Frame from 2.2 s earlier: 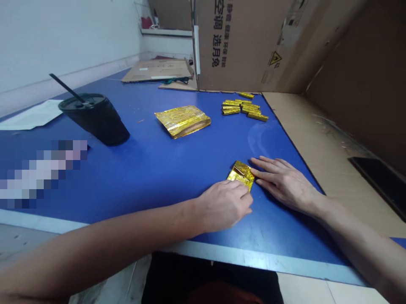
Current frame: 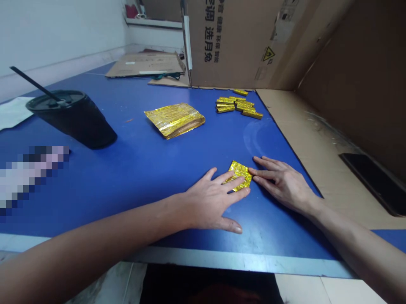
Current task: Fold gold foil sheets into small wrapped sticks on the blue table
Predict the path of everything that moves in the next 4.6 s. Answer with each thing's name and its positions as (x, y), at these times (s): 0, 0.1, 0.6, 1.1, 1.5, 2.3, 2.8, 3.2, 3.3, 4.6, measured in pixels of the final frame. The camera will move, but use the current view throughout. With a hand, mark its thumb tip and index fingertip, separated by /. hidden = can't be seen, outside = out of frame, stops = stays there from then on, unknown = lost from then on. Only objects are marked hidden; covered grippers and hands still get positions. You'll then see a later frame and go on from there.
small gold foil sheet: (239, 177) (239, 176) (242, 177) (243, 176) (243, 176) (241, 177) (240, 178) (241, 177) (241, 176) (247, 192)
left hand: (243, 234)/(250, 192) (243, 233)/(250, 191) (241, 211)/(243, 197) (242, 198)/(244, 188) (236, 185)/(235, 185) (233, 183)/(236, 185) (232, 173)/(234, 177) (230, 171)/(233, 173) (232, 172)/(232, 173) (249, 180)/(244, 192)
right hand: (257, 177)/(248, 170) (257, 178)/(249, 170) (258, 186)/(251, 186) (257, 184)/(252, 186) (254, 185)/(251, 187) (252, 185)/(240, 184) (248, 175)/(239, 175) (245, 172)/(244, 175) (245, 172)/(245, 175) (258, 178)/(253, 181)

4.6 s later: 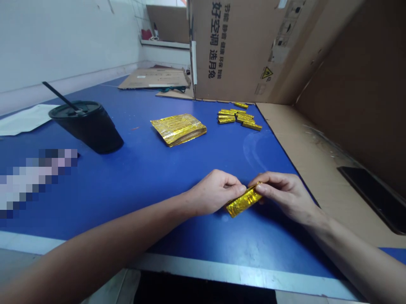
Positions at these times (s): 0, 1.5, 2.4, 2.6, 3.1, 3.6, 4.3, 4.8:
small gold foil sheet: (244, 201) (252, 205) (251, 202) (246, 196) (235, 176) (234, 174) (236, 175) (234, 171)
left hand: (246, 189)/(242, 201) (250, 196)/(253, 214) (256, 211)/(246, 215) (242, 197)/(239, 202) (229, 169)/(227, 173) (226, 163)/(226, 166) (230, 163)/(229, 161) (231, 159)/(233, 158)
right hand: (255, 187)/(251, 190) (258, 184)/(261, 191) (252, 185)/(255, 191) (252, 181)/(256, 187) (247, 173)/(250, 183) (247, 174)/(249, 182) (245, 175)/(248, 173) (237, 188)/(236, 175)

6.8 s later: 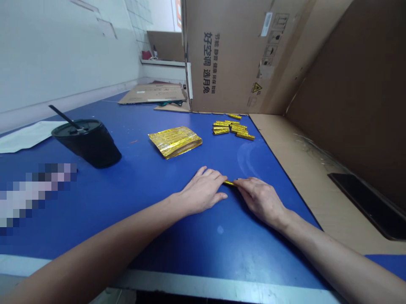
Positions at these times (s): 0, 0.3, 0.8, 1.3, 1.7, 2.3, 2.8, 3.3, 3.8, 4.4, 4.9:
small gold foil sheet: (230, 183) (231, 184) (232, 181) (230, 182) (232, 184) (221, 180) (221, 180) (220, 179) (222, 179) (223, 179) (227, 183)
left hand: (225, 195)/(227, 182) (221, 179)/(224, 180) (223, 174)/(223, 177) (224, 178)/(225, 178) (224, 180)/(226, 178) (217, 175)/(220, 175) (216, 174)/(218, 174) (217, 172)/(219, 172) (219, 172)/(220, 170) (230, 190)/(230, 181) (227, 217)/(228, 191)
right hand: (240, 189)/(231, 184) (242, 181)/(235, 183) (238, 186)/(234, 177) (241, 182)/(234, 175) (238, 185)/(234, 179) (235, 202)/(224, 189) (230, 209)/(224, 190) (226, 213)/(223, 189) (224, 214)/(224, 189) (223, 217)/(222, 189) (237, 196)/(233, 181)

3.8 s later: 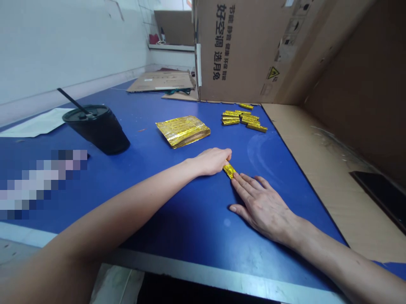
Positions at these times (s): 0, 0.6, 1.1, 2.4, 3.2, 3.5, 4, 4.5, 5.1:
small gold foil sheet: (230, 171) (231, 171) (235, 175) (238, 180) (240, 182) (240, 182) (240, 183) (236, 182) (234, 182)
left hand: (227, 163)/(228, 162) (237, 182)/(238, 173) (234, 209)/(235, 183) (229, 198)/(236, 191) (223, 189)/(242, 185) (221, 189)/(242, 185) (225, 194)/(238, 186) (229, 196)/(239, 189) (223, 197)/(232, 191)
right hand: (231, 206)/(231, 181) (229, 209)/(230, 180) (245, 189)/(241, 173) (247, 182)/(242, 171) (246, 183)/(240, 175) (245, 183)/(240, 177) (244, 185)/(239, 180) (244, 195)/(236, 182) (241, 203)/(239, 186)

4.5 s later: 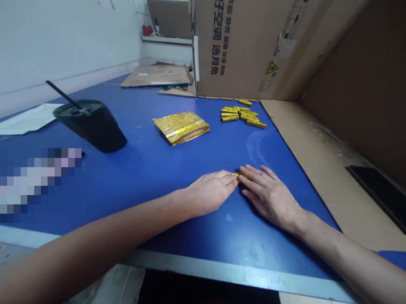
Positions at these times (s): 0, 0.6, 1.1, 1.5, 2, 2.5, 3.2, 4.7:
left hand: (229, 192)/(239, 184) (224, 193)/(233, 187) (237, 220)/(246, 202) (241, 229)/(249, 194) (243, 237)/(246, 197) (244, 236)/(244, 196) (229, 190)/(229, 174) (237, 204)/(237, 188)
right hand: (244, 190)/(237, 178) (242, 198)/(239, 181) (248, 186)/(241, 178) (250, 189)/(241, 178) (250, 189)/(241, 176) (245, 189)/(236, 174) (244, 195)/(238, 175) (248, 181)/(236, 179)

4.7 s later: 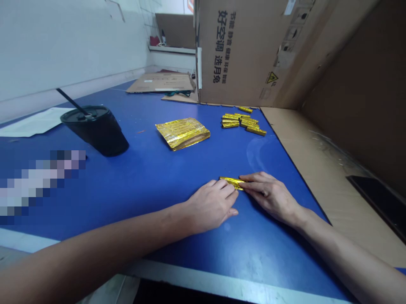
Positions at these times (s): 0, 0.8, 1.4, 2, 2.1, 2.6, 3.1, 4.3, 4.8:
left hand: (236, 213)/(236, 196) (233, 207)/(233, 193) (234, 207)/(235, 188) (240, 225)/(234, 182) (257, 226)/(244, 177) unknown
right hand: (247, 189)/(236, 186) (248, 187)/(238, 187) (234, 218)/(236, 182) (237, 214)/(239, 181) (240, 212)/(238, 181) (237, 215)/(239, 181) (219, 225)/(220, 182) (243, 214)/(239, 181) (244, 206)/(240, 179)

